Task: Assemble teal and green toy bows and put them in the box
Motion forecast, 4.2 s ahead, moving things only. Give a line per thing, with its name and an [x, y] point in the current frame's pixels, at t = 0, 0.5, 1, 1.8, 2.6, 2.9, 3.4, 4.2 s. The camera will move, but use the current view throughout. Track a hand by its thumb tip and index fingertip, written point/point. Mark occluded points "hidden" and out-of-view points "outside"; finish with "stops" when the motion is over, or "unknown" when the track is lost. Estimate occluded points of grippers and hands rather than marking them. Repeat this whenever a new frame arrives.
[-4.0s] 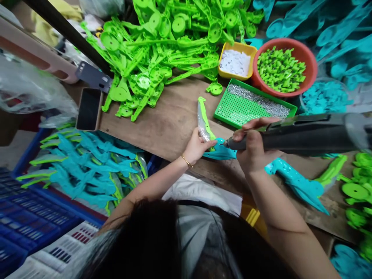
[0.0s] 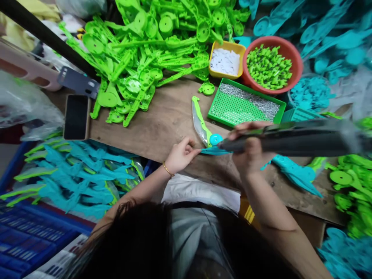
dark grey electric screwdriver: [296, 139] [296, 98] [341, 124] [331, 133] [299, 104] [338, 113] [292, 137] [320, 90]
teal and green toy bow: [253, 154] [261, 149] [258, 153] [256, 154] [257, 151] [256, 153] [251, 152] [257, 148]
left hand: [202, 149]/[194, 146] [231, 153]/[226, 141] [223, 151]/[217, 138] [225, 128]/[223, 129] [224, 153]/[217, 139] [224, 152]/[217, 139] [223, 151]/[216, 139] [210, 84]/[210, 86]
right hand: [246, 136]/[254, 122] [261, 93]/[263, 94] [291, 112]/[293, 106] [299, 113]/[305, 106] [266, 97]/[266, 98] [288, 104]/[291, 102] [242, 133]/[250, 127] [279, 85]/[281, 85]

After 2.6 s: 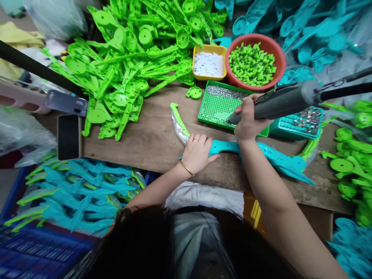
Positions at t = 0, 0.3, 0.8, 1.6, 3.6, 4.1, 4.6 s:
dark grey electric screwdriver: [280, 102] [314, 110] [276, 137] [297, 87] hidden [303, 102] [330, 118]
left hand: [218, 155]/[210, 143] [219, 155]/[210, 142] [217, 154]/[209, 142] [196, 89]/[197, 91] [224, 151]/[219, 146] [230, 152]/[226, 145] [230, 151]/[226, 143]
right hand: [248, 98]/[249, 99] [267, 105]/[270, 102] [229, 137]/[236, 130] [257, 86]/[261, 85] unknown

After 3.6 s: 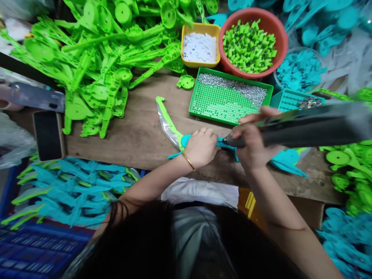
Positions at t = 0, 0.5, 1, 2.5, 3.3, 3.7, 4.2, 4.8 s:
dark grey electric screwdriver: hidden [307, 89] [340, 108] [348, 125] [343, 160] [343, 92] outside [361, 146]
teal and green toy bow: [238, 150] [238, 142] [240, 143] stops
left hand: [218, 145]/[213, 139] [224, 146]/[220, 139] [224, 145]/[220, 137] [240, 162]/[233, 130] [239, 163]/[233, 133] [249, 152]/[241, 138] [248, 150]/[242, 138] [247, 150]/[245, 136]

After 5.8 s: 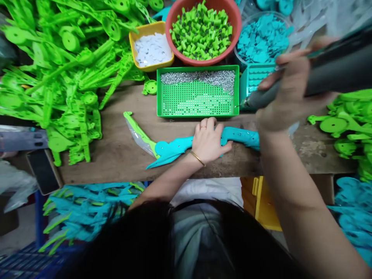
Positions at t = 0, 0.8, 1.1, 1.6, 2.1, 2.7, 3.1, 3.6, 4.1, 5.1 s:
dark grey electric screwdriver: [325, 72] [336, 114] outside outside [299, 50] [284, 60] [286, 67] [332, 162] [310, 145] [301, 67]
teal and green toy bow: [213, 136] [214, 136] [222, 141] [214, 149] [176, 147] [177, 146] [177, 147] [177, 145] stops
left hand: [230, 141]/[221, 129] [230, 141]/[223, 129] [236, 146]/[230, 134] [229, 156]/[226, 142] [215, 166]/[209, 137] [228, 165]/[216, 136] [229, 173]/[225, 173] [235, 158]/[231, 169] [232, 158]/[231, 169] [231, 156]/[230, 168]
right hand: [291, 61]/[299, 56] [271, 115]/[285, 104] outside [351, 92]/[370, 81] [245, 66]/[247, 62] [229, 70]/[227, 62] [250, 68]/[251, 63] [273, 155]/[289, 139] [243, 146]/[244, 133] [260, 69]/[268, 61]

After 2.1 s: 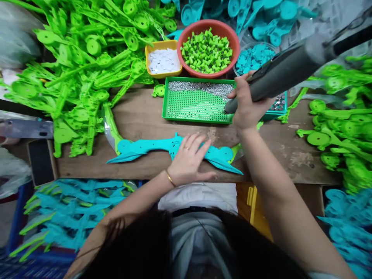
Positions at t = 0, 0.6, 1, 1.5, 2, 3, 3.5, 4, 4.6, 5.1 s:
dark grey electric screwdriver: [282, 72] [273, 79] [273, 84] [306, 157] [293, 147] [285, 86] [318, 191] [316, 194] [309, 144] [267, 76]
left hand: [212, 168]/[208, 140] [224, 169]/[214, 140] [225, 175]/[220, 176] [231, 161]/[227, 172] [228, 162]/[227, 172] [227, 160]/[225, 171] stops
right hand: [241, 80]/[243, 77] [228, 83]/[227, 77] [245, 82]/[246, 79] [261, 152]/[275, 139] [238, 147]/[240, 137] [254, 84]/[260, 79] [289, 186]/[304, 169] [263, 185]/[263, 162] [249, 147]/[253, 128] [230, 82]/[234, 70]

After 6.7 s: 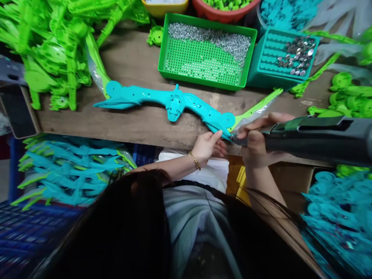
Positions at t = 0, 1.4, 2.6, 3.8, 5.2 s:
dark grey electric screwdriver: [314, 139] [305, 45] outside hidden hidden
left hand: [223, 129]/[221, 140] [217, 123]/[208, 102] [216, 132]/[211, 106] [227, 145]/[227, 114] [232, 140]/[232, 117]
right hand: [246, 134]/[265, 115] [299, 33]/outside outside outside unknown

